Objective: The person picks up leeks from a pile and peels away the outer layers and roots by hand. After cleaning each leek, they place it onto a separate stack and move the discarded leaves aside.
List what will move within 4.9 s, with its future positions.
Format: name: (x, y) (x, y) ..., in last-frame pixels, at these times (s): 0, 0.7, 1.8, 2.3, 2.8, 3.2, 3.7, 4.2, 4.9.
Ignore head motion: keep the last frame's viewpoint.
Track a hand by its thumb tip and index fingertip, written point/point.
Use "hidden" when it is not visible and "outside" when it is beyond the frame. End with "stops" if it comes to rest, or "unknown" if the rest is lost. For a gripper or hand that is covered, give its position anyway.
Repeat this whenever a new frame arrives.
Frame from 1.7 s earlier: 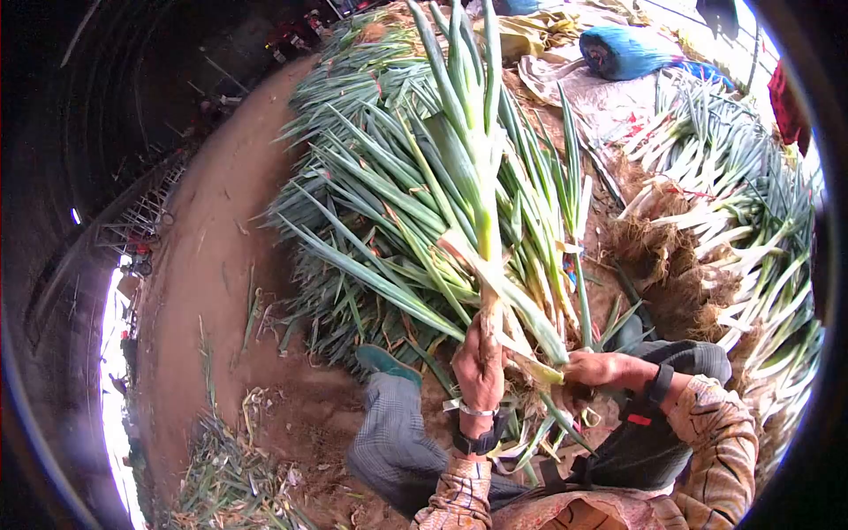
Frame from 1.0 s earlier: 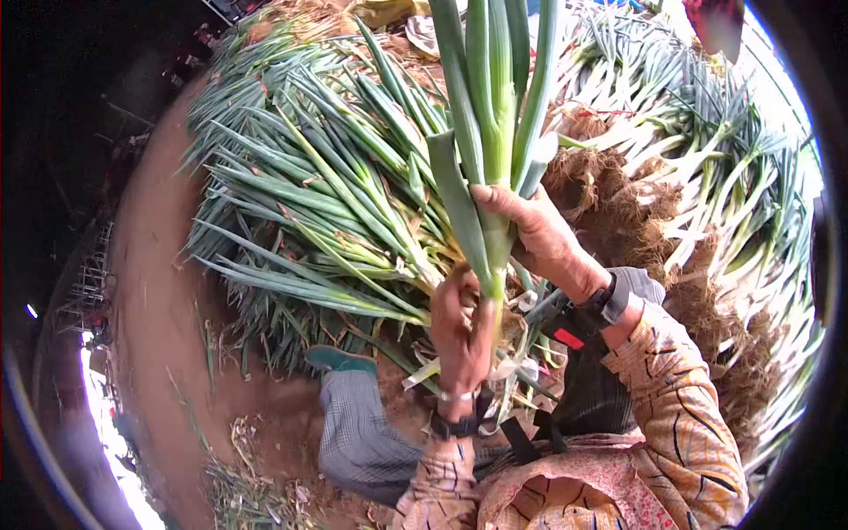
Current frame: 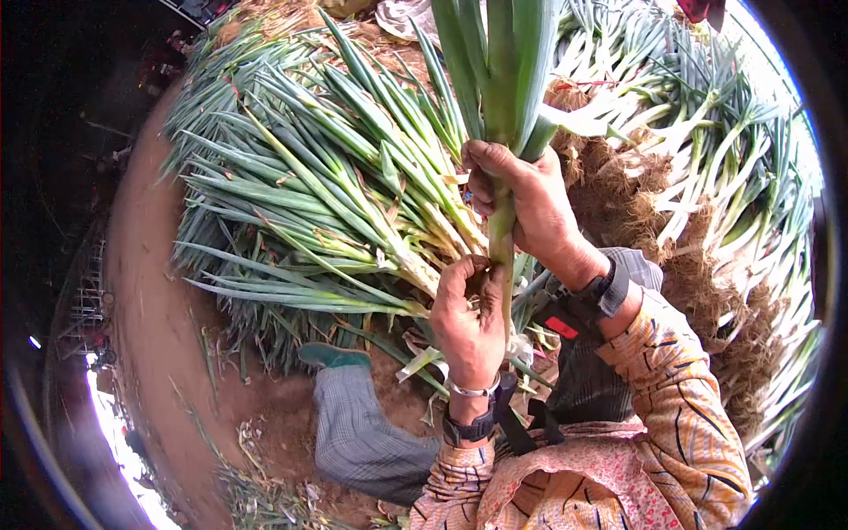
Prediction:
large leek: (504, 192) (553, 152) (584, 164) (559, 193) (610, 141) (571, 225) (413, 321) (383, 357) (384, 357)
left hand: (493, 271)/(478, 262) (333, 445)/(332, 439) (340, 436)/(351, 444) (463, 393)/(451, 330) (361, 474)/(377, 476) (491, 412)/(443, 374) (490, 411)/(476, 395) (466, 415)/(452, 410) (428, 433)/(405, 429)
right hand: (477, 147)/(473, 155) (556, 92)/(547, 99) (617, 76)/(609, 102) (614, 88)/(582, 81) (643, 62)/(640, 81) (598, 129)/(563, 155) (438, 367)/(392, 327) (411, 473)/(390, 471) (325, 449)/(326, 400)

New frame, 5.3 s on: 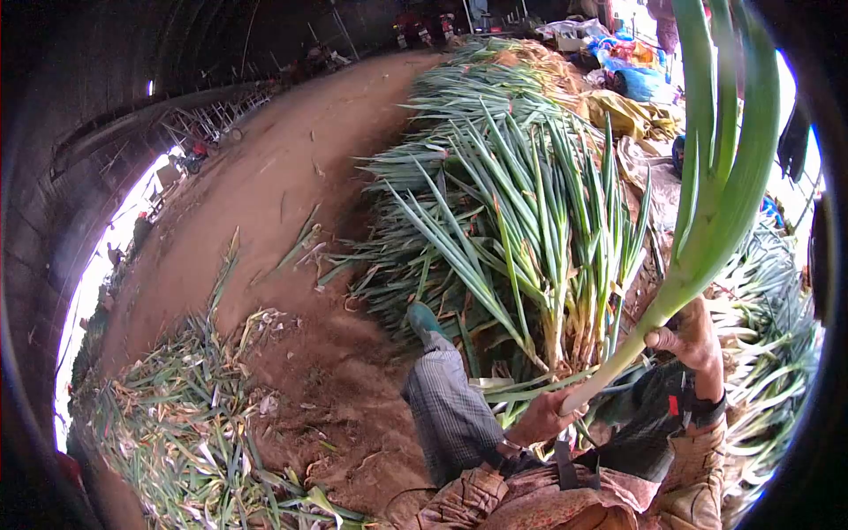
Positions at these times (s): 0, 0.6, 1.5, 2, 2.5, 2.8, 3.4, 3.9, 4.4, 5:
large leek: (666, 302) (641, 308) (689, 286) (706, 264) (711, 305) (756, 305) hidden hidden hidden hidden
large leek: (566, 286) (566, 286) (566, 286) (566, 286) (566, 286) (566, 286) (566, 286) (559, 285) (587, 295) (593, 299)
white leek peel: hidden hidden (605, 396) (526, 374) (687, 393) (692, 416) (685, 360) (629, 319) hidden hidden
left hand: (582, 412)/(587, 395) (577, 406)/(579, 390) (622, 403)/(625, 374) (483, 395)/(513, 378) (578, 431)/(582, 418) (598, 446)/(604, 440) (604, 438)/(605, 414) (563, 341)/(548, 332) (576, 336)/(561, 333) (581, 374)/(563, 354)
right hand: (650, 343)/(647, 309) (647, 348)/(653, 345) (676, 291)/(669, 291) (708, 249)/(704, 247) (718, 274)/(717, 283) (758, 293)/(758, 291) (758, 312)/(764, 298) (666, 266)/(662, 261) (612, 278)/(606, 276) (570, 279)/(557, 276)

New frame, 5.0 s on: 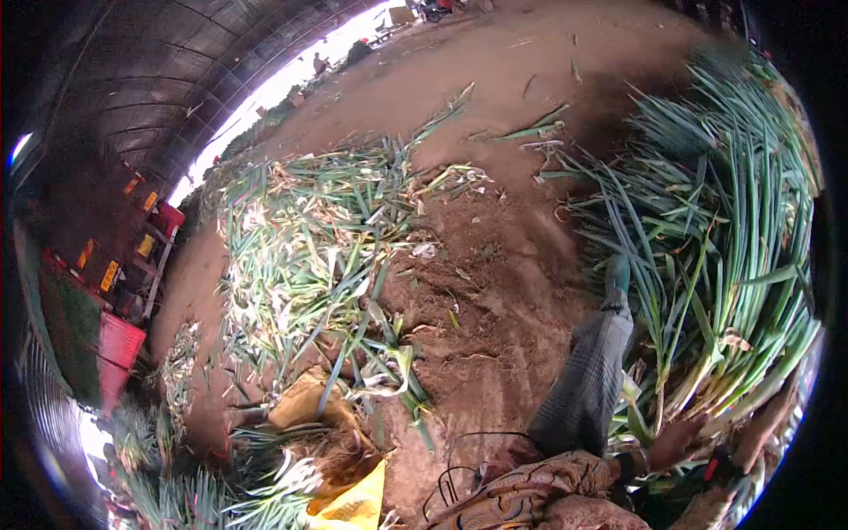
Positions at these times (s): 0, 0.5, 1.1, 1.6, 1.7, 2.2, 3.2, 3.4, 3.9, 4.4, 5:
large leek: (762, 391) (764, 394) (761, 428) (751, 449) (762, 436) (732, 497) hidden hidden hidden hidden hidden
left hand: (704, 442)/(710, 412) (693, 431)/(701, 395) (688, 466)/(695, 446) (707, 467)/(724, 427) (720, 466)/(737, 421) (675, 401)/(672, 400) (676, 409)/(672, 384) (705, 508)/(729, 476) (713, 481)/(718, 467) (705, 453)/(718, 439) (694, 472)/(711, 447)

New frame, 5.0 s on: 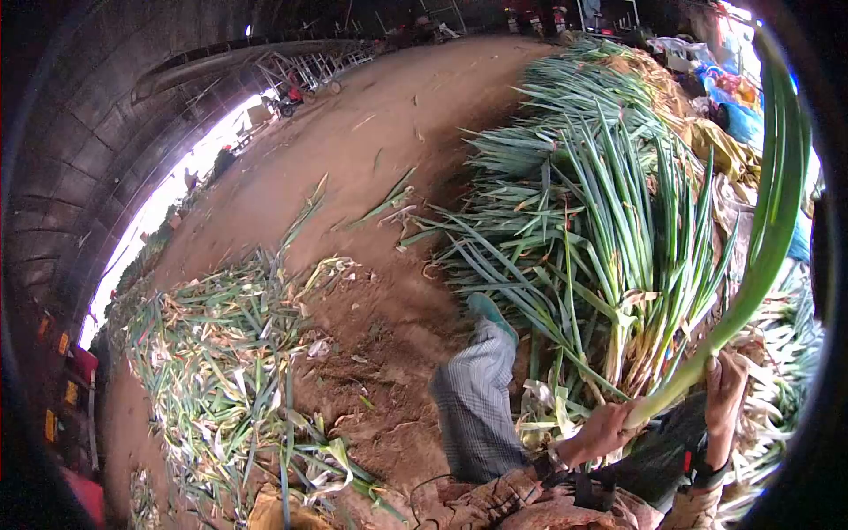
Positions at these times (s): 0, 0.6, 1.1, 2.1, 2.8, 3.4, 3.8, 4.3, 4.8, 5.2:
large leek: (722, 338) (705, 345) (753, 415) (700, 392) (756, 437) (764, 447) hidden hidden hidden hidden
left hand: (642, 425)/(645, 398) (641, 411)/(646, 378) (555, 368)/(552, 358) (643, 418)/(656, 400) (417, 345)/(420, 340) (696, 453)/(704, 442) (647, 381)/(651, 369) (667, 448)/(659, 428) (680, 415)/(673, 419) (632, 416)/(633, 411)
right hand: (710, 361)/(714, 371) (715, 395)/(712, 376) (785, 373)/(778, 372) (604, 330)/(582, 333) unknown

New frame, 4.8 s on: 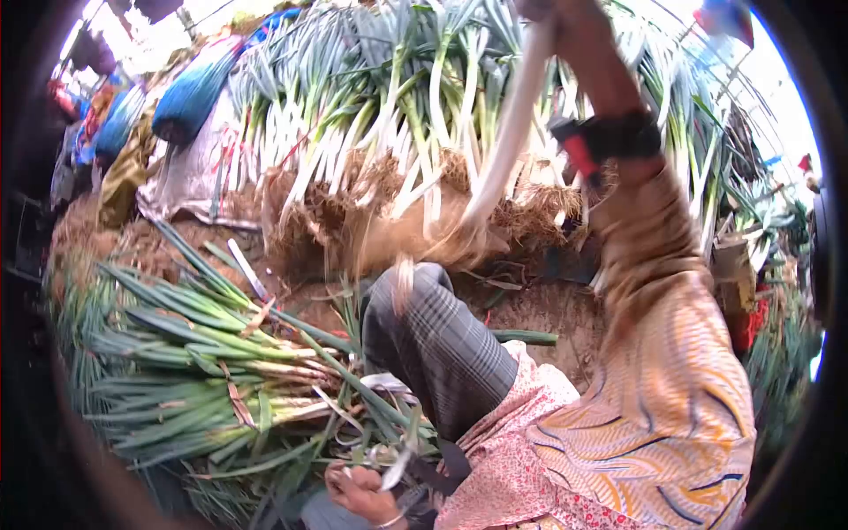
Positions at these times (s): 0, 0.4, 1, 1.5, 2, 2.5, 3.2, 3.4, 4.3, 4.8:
slender leek: hidden hidden (258, 425) (260, 460) (237, 460) (251, 389) (223, 403) (214, 417) (236, 422) (261, 429)
left hand: (334, 472)/(343, 458) (355, 433)/(350, 425) (293, 404)/(298, 414) (262, 447)/(259, 443) (256, 452)/(254, 449) (340, 409)/(316, 402) (263, 447)/(252, 438) (238, 465)/(229, 452) (251, 453)/(245, 443) (276, 446)/(277, 440)
right hand: outside (542, 34)/(533, 30) (192, 340)/(194, 333) (197, 396)/(197, 391) (212, 457)/(207, 434) (195, 439)/(199, 428) (179, 422)/(193, 416) (236, 439)/(239, 437) (203, 458)/(195, 437) (229, 473)/(204, 448)

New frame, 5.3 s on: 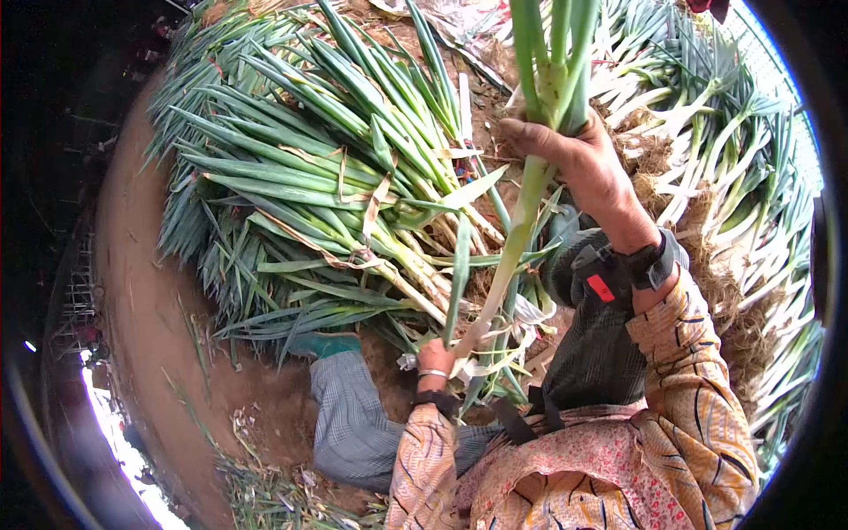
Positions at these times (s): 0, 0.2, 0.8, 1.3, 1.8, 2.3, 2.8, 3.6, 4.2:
slender leek: (537, 179) (574, 161) (584, 136) (558, 143) (570, 127) (601, 125) (549, 140) (478, 186) (508, 460)
left hand: (456, 344)/(443, 346) (434, 352)/(424, 353) (547, 222)/(532, 195) (536, 221)/(520, 213) (524, 308)/(503, 306) (308, 449)/(310, 448) (495, 360)/(485, 336) (439, 512)/(419, 491) (515, 426)/(504, 414)
right hand: (511, 130)/(516, 130) (577, 95)/(571, 102) (577, 77)/(573, 95) (542, 88)/(543, 113) (565, 71)/(562, 95) (609, 57)/(594, 64) (550, 65)/(537, 83) (464, 142)/(462, 150) outside/(288, 490)

